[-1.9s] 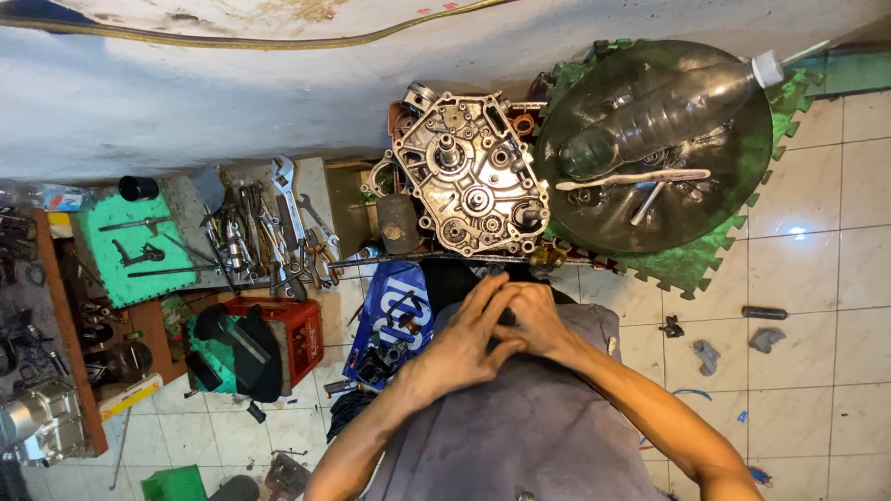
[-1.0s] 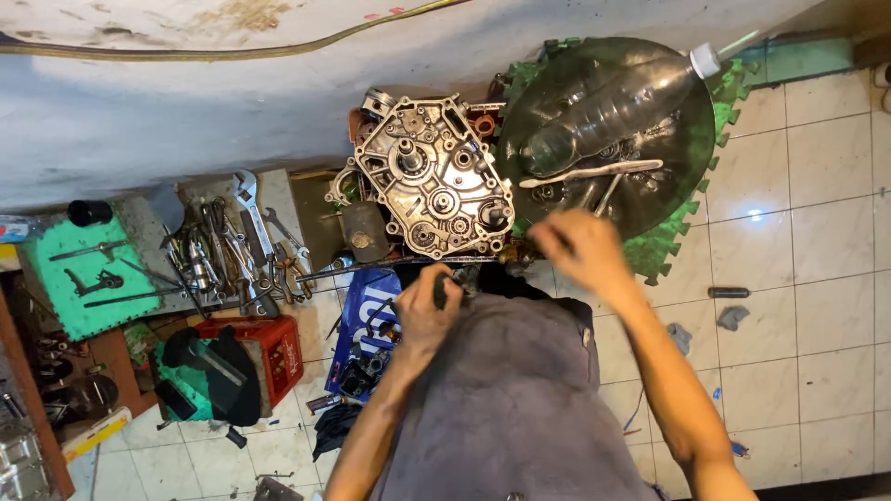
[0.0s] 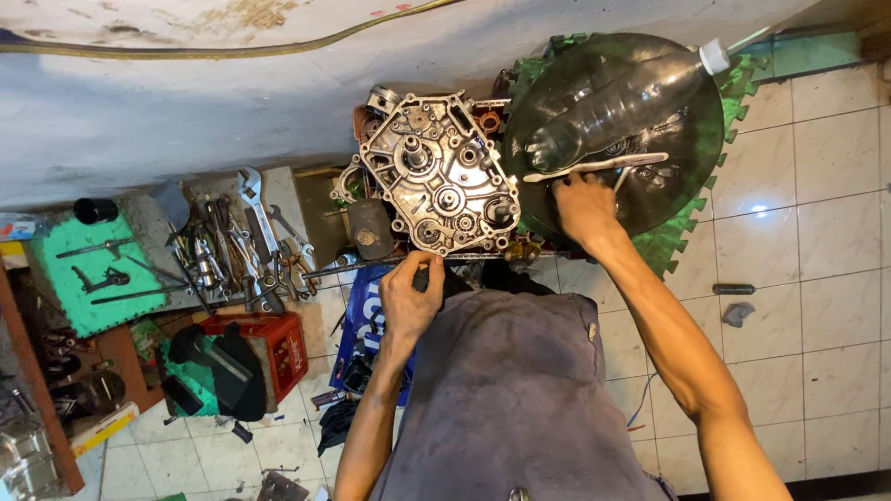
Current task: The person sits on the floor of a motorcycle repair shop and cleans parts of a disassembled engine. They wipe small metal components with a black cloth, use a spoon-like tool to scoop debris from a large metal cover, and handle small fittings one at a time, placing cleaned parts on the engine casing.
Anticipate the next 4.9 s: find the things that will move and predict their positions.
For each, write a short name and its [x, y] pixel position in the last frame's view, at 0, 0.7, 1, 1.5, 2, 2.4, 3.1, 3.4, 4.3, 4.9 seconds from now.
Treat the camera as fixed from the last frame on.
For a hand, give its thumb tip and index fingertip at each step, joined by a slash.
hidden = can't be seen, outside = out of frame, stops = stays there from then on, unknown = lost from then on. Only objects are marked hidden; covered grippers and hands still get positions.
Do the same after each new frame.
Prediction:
clear plastic bottle: [621, 103] [621, 103] [621, 103] [621, 103] [621, 103] [627, 107] [651, 64] [630, 55] stops
black cloth: [422, 278] [449, 281] [461, 281] [464, 283] [469, 286] [476, 287] [482, 292] stops
left hand: [437, 258]/[433, 260] [468, 263]/[462, 264] [479, 266]/[473, 265] [484, 269]/[479, 268] [489, 271]/[483, 271] [496, 275]/[490, 276] [503, 280]/[496, 279] stops
right hand: [572, 206]/[562, 193] [570, 199]/[557, 181] [579, 203]/[565, 186] [573, 212]/[554, 202] [653, 179]/[644, 157] [624, 110]/[702, 86] [630, 73]/[711, 39] [614, 106]/[628, 106] [609, 165]/[603, 164] [583, 157]/[560, 136]

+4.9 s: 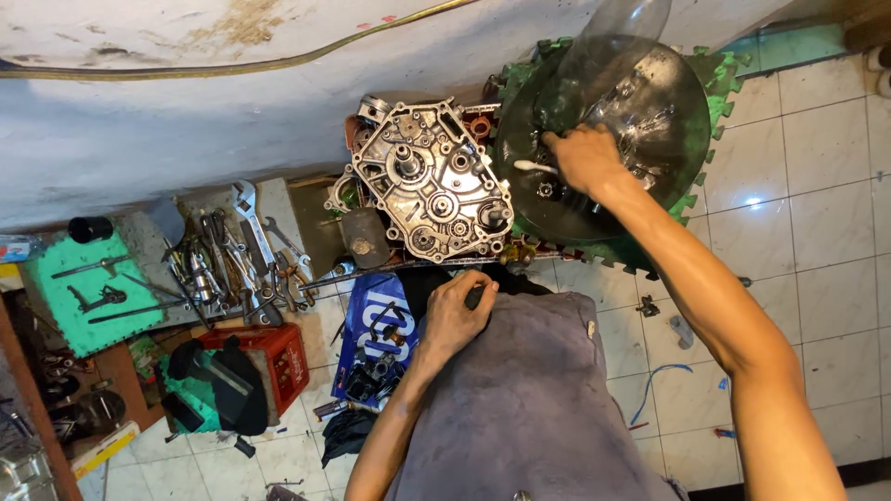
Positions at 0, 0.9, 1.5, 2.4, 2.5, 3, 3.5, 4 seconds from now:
black cloth: [475, 296] [476, 297] [475, 296] [465, 293] [453, 288] [411, 312] [414, 314] [436, 305]
left hand: [494, 285]/[488, 283] [496, 288]/[490, 286] [494, 287]/[489, 285] [477, 281]/[473, 277] [461, 276]/[463, 269] [384, 282]/[403, 291] [403, 283]/[414, 284] [402, 287]/[417, 287]
right hand: [569, 157]/[546, 137] [596, 161]/[575, 126] [592, 151]/[583, 134] [571, 178]/[566, 164] [562, 198]/[556, 191] [418, 322]/[405, 310] [430, 326]/[401, 311] [438, 312]/[423, 301]

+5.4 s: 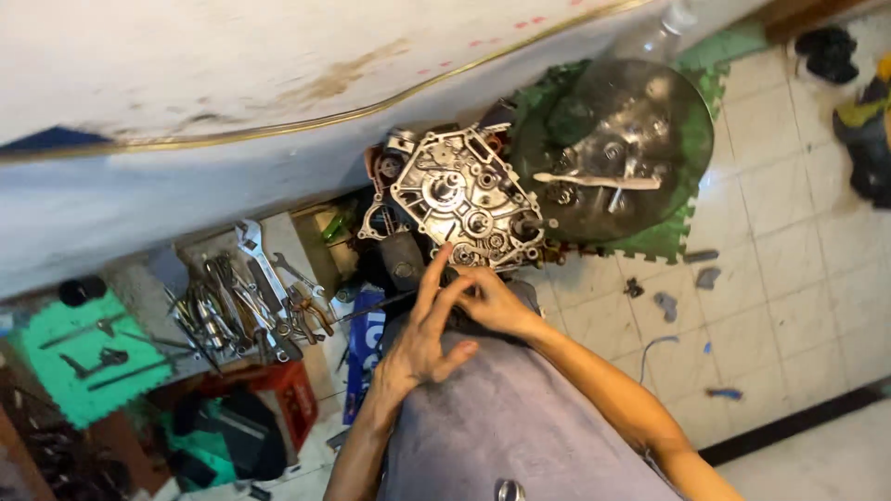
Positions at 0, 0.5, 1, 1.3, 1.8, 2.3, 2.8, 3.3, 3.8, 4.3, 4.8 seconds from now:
clear plastic bottle: [617, 77] [617, 77] [617, 77] [617, 77] [617, 77] [617, 77] [617, 77] [726, 97] [763, 96] [730, 133] [730, 133]
black cloth: [457, 289] [469, 314] [616, 280] [600, 296] [594, 282] [598, 291] [602, 279] stops
left hand: [478, 345]/[469, 273] [486, 324]/[490, 305] [459, 229]/[460, 214] [458, 214]/[459, 208] [462, 225]/[466, 218] [477, 234]/[479, 229] [596, 172]/[593, 163] [754, 132]/[746, 58] [794, 140]/[833, 42] [725, 132]/[732, 107] [506, 228]/[509, 219]
right hand: [454, 288]/[446, 268] [465, 327]/[474, 310] [614, 274]/[630, 262] [595, 302]/[605, 277] [591, 290]/[615, 272] [596, 321]/[627, 292] [615, 313]/[624, 309] [629, 344]/[638, 338] [624, 337]/[630, 331] [660, 338]/[665, 335] [691, 272]/[697, 265]

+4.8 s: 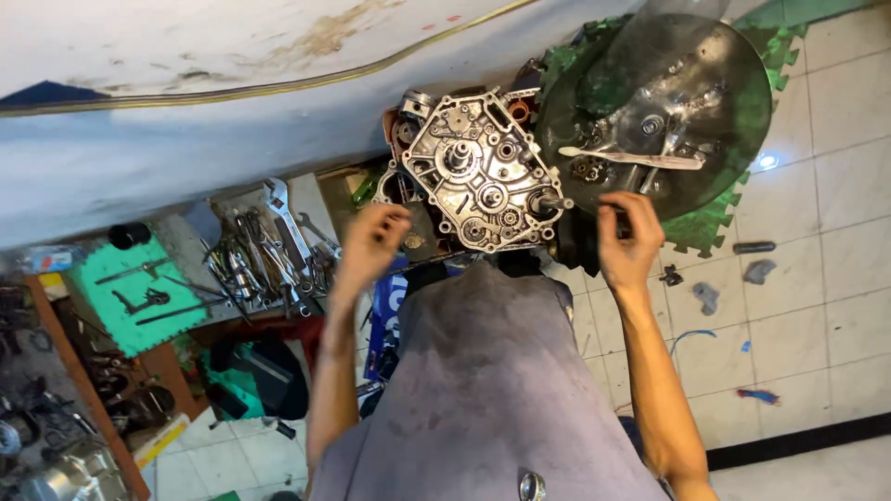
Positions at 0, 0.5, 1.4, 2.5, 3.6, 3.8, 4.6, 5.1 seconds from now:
black cloth: [578, 242] [578, 242] [578, 242] [564, 243] [496, 257] [502, 250] [510, 265] [495, 253]
cylindrical metal sleeve: [491, 196] [475, 196] [439, 147] [451, 189] [487, 251] [492, 252] [489, 268] hidden
left hand: [408, 223]/[408, 214] [469, 214]/[457, 192] [431, 164]/[421, 139] [414, 203]/[421, 187] [454, 255]/[420, 225] [464, 260]/[437, 235] [454, 278]/[445, 240] [467, 267]/[444, 235]
right hand: [605, 206]/[607, 197] [515, 216]/[526, 192] [504, 206]/[509, 192] [563, 259]/[567, 234] [479, 267]/[482, 230] [484, 253]/[478, 239] [512, 246]/[470, 250] [489, 253]/[490, 245]

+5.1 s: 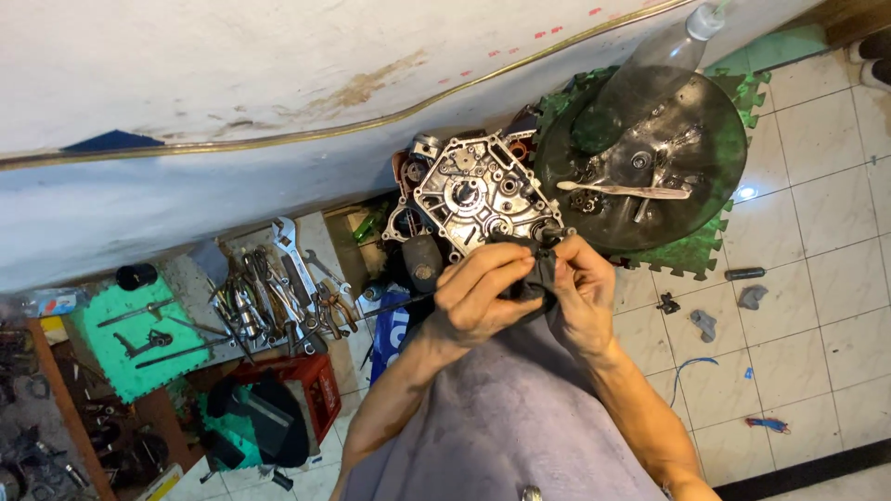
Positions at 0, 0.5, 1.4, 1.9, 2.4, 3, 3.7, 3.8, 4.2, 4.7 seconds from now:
black cloth: [533, 276] [524, 278] [486, 308] [471, 314] [489, 310] [571, 264] [538, 314] [536, 316] [513, 290] [512, 289]
cylindrical metal sleeve: hidden hidden hidden hidden hidden [493, 256] [514, 300] [534, 295] [510, 232] [500, 226]
left hand: [542, 286]/[527, 256] [538, 281]/[517, 251] [513, 284]/[513, 282] [498, 307]/[492, 255] [513, 311]/[487, 231] [498, 256]/[493, 245] [503, 299]/[515, 293] [492, 298]/[500, 298] [482, 246]/[482, 229] [476, 241]/[479, 215]
right hand: [549, 274]/[546, 267] [542, 258]/[545, 263] [510, 281]/[516, 290] [493, 335]/[495, 309] [508, 320]/[504, 301] [604, 253]/[598, 267] [513, 309]/[519, 287] [528, 301]/[533, 281] [504, 243]/[514, 221] [502, 234]/[507, 212]

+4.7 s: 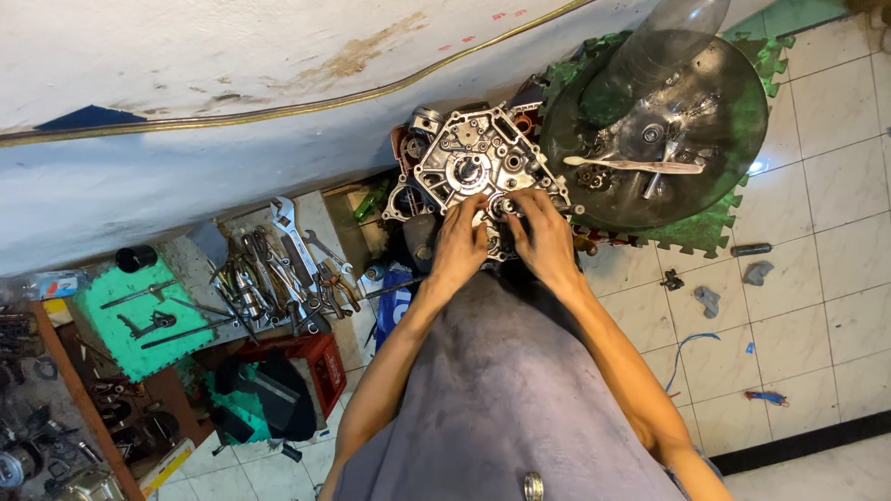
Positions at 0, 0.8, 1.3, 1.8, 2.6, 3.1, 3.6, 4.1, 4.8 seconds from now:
black cloth: [518, 273] [519, 272] [519, 271] [519, 270] [523, 269] [534, 268] [500, 253] [485, 307] [441, 231]
left hand: [481, 224]/[484, 196] [502, 218]/[503, 191] [503, 218]/[505, 193] [500, 224]/[504, 195] [505, 220]/[501, 196] [507, 217]/[504, 194] [473, 237]/[483, 221] [463, 271]/[469, 280] [434, 234]/[417, 203]
right hand: [508, 216]/[512, 193] [511, 216]/[513, 192] [510, 217]/[515, 194] [510, 218]/[514, 194] [516, 230]/[519, 198] [519, 254]/[520, 238] [505, 261]/[508, 243] [481, 281]/[484, 270] [634, 212]/[633, 207]

